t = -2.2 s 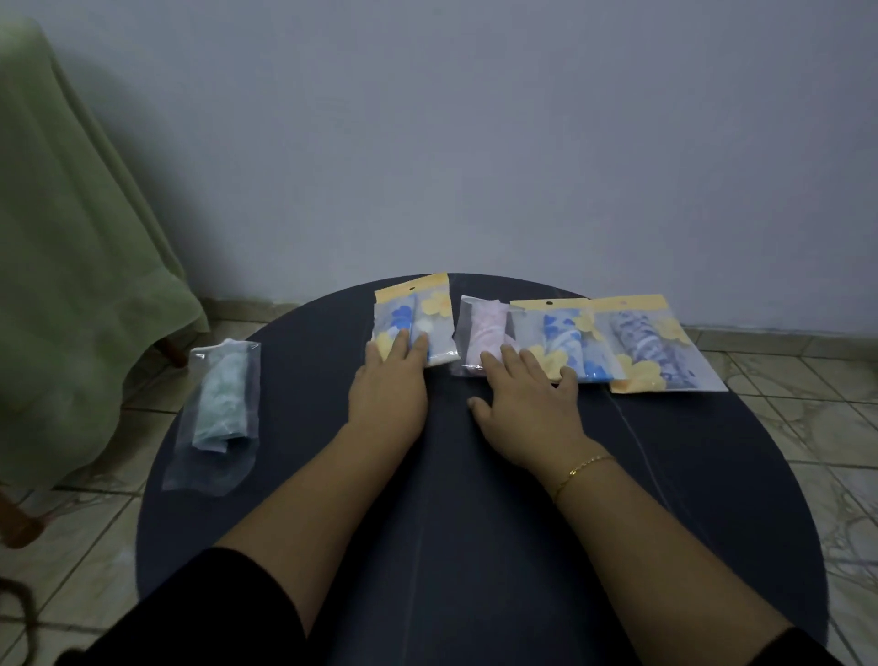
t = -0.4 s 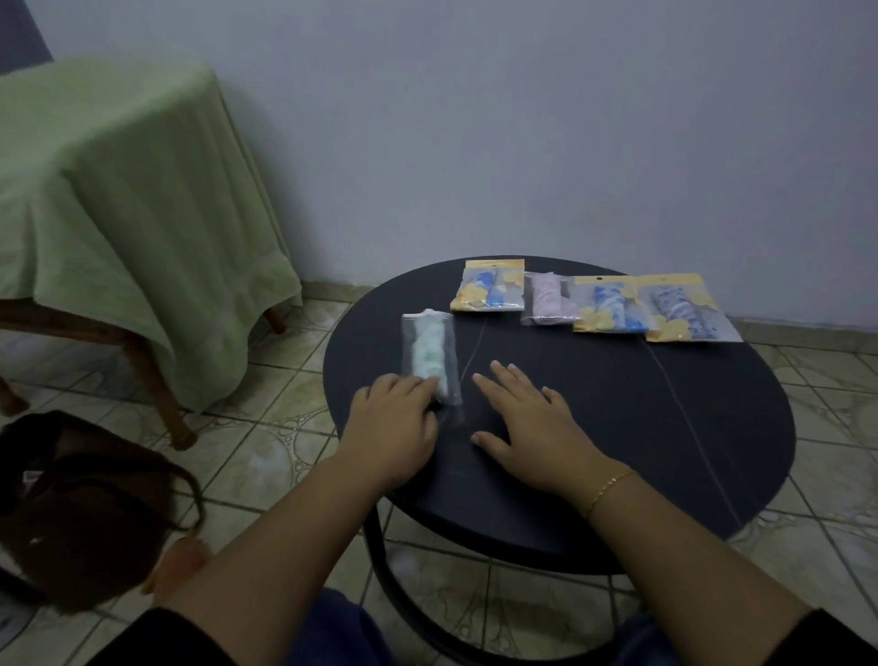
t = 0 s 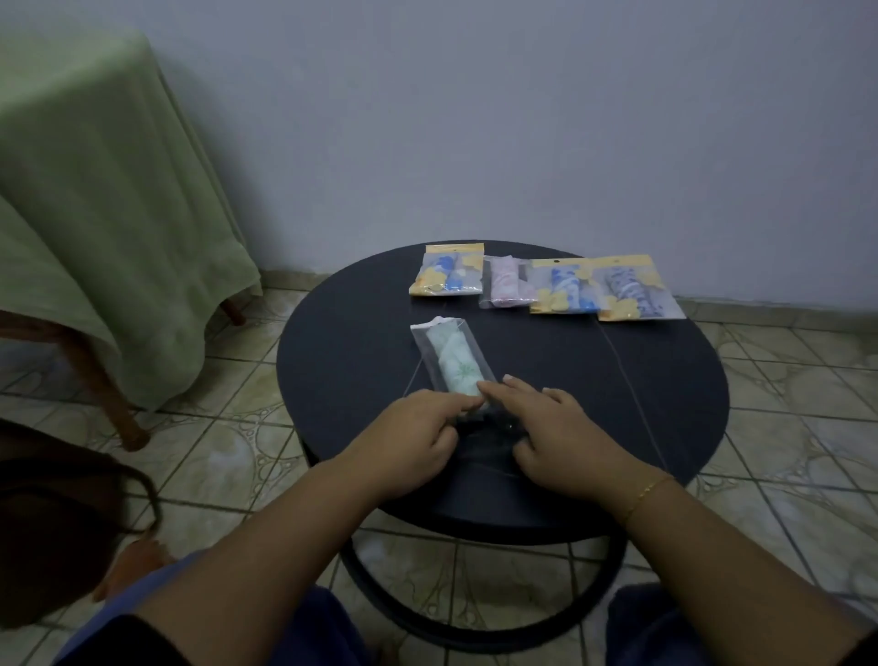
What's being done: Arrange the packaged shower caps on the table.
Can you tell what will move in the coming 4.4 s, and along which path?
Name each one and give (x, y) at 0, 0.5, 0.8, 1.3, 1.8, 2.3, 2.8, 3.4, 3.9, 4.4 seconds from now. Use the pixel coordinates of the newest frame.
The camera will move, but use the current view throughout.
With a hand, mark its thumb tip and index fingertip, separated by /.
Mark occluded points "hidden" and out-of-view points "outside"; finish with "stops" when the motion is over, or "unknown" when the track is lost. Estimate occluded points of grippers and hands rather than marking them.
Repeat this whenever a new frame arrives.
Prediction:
green shower cap in clear packet: (456, 363) (488, 367) (488, 368) (488, 369) (486, 369) (489, 370) (490, 368) (484, 383) stops
left hand: (447, 421)/(484, 388) (478, 442)/(494, 385) (486, 417)/(478, 355) (498, 406)/(473, 341) (493, 410)/(475, 344) (467, 409)/(477, 356) (446, 390)/(464, 379) (464, 358)/(487, 342) (476, 372)/(487, 334) (478, 376)/(486, 343)
right hand: (522, 436)/(477, 375) (511, 440)/(508, 376) (505, 409)/(518, 366) (504, 397)/(515, 353) (499, 402)/(508, 363) (518, 402)/(507, 367) (513, 402)/(496, 373) (538, 357)/(530, 388) (492, 382)/(494, 344) (492, 384)/(491, 348)

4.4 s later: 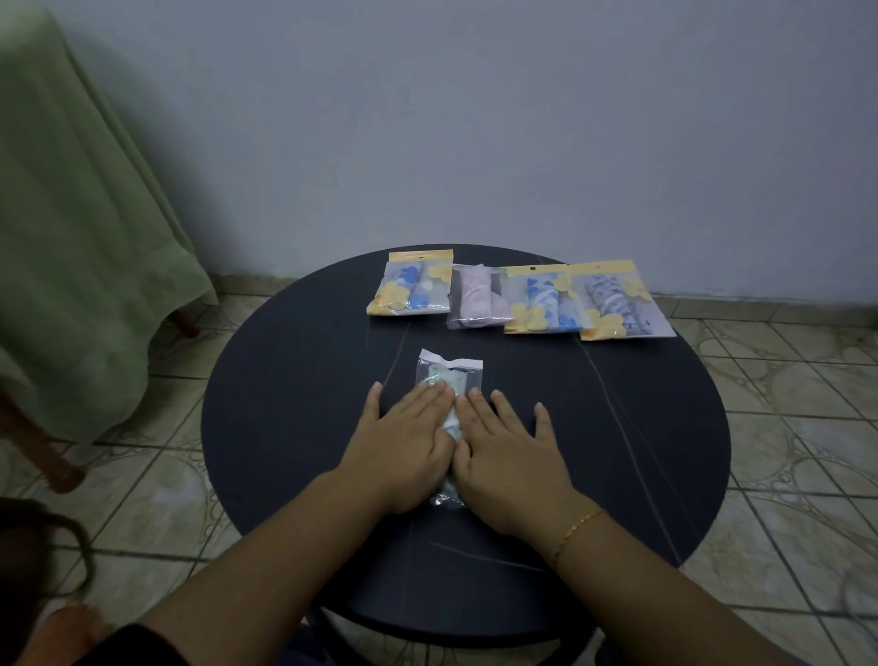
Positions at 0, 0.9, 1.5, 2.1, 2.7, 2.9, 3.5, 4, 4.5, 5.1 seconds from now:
green shower cap in clear packet: (450, 422) (322, 389) (303, 297) (367, 257) (438, 283) (437, 279) (447, 278) (421, 289) (397, 290) (370, 290)
pink shower cap in clear packet: (477, 295) (477, 295) (477, 295) (477, 295) (477, 295) (478, 292) (490, 290) (469, 286) (418, 284) (426, 284)
yellow packet with blue and white floral cap: (413, 283) (413, 283) (406, 281) (354, 282) (366, 288) (366, 288) (366, 288) (351, 280) (391, 220) (493, 275)
left hand: (444, 421)/(453, 377) (355, 449)/(348, 375) (320, 325)/(321, 299) (372, 302)/(383, 266) (451, 325)/(454, 286) (484, 323)/(482, 284) (472, 313)/(469, 267) (374, 302)/(376, 286) (399, 259)/(410, 238) (447, 303)/(442, 286)
right hand: (459, 431)/(459, 383) (385, 399)/(389, 367) (376, 329)/(398, 292) (390, 312)/(388, 283) (512, 326)/(519, 280) (527, 330)/(525, 294) (527, 326)/(520, 278) (428, 325)/(422, 295) (422, 236)/(405, 265) (534, 286)/(508, 276)

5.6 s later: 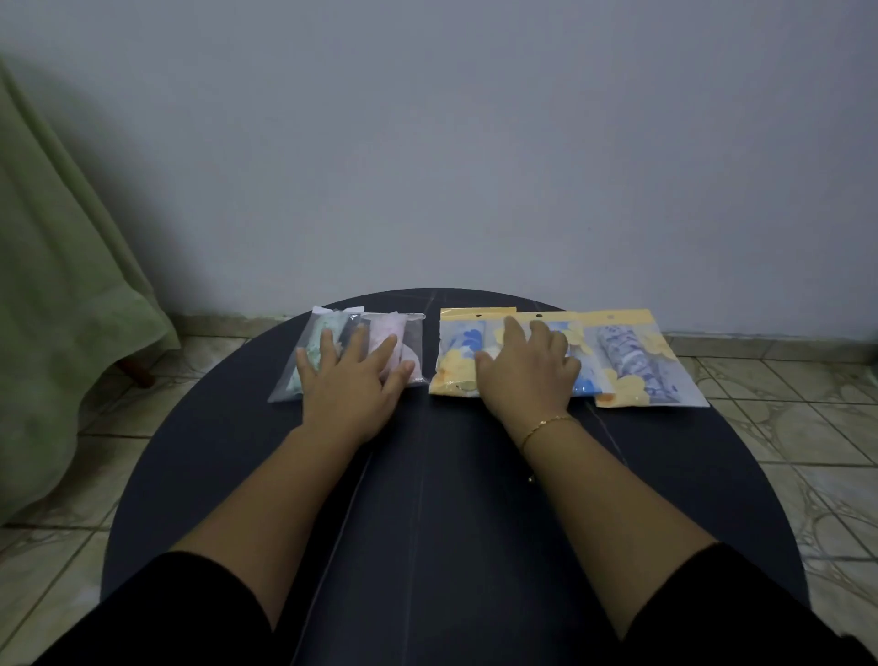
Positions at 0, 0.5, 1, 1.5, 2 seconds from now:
yellow packet with bright blue patterned cap: (562, 353) (551, 361) (552, 365) (556, 370) (548, 376)
left hand: (406, 359)/(393, 331) (405, 372)/(394, 343) (519, 391)/(503, 352) (494, 379)/(467, 348) (487, 378)/(457, 343)
right hand: (488, 346)/(512, 316) (473, 368)/(481, 346) (557, 373)/(564, 351) (565, 376)/(576, 357) (555, 377)/(569, 353)

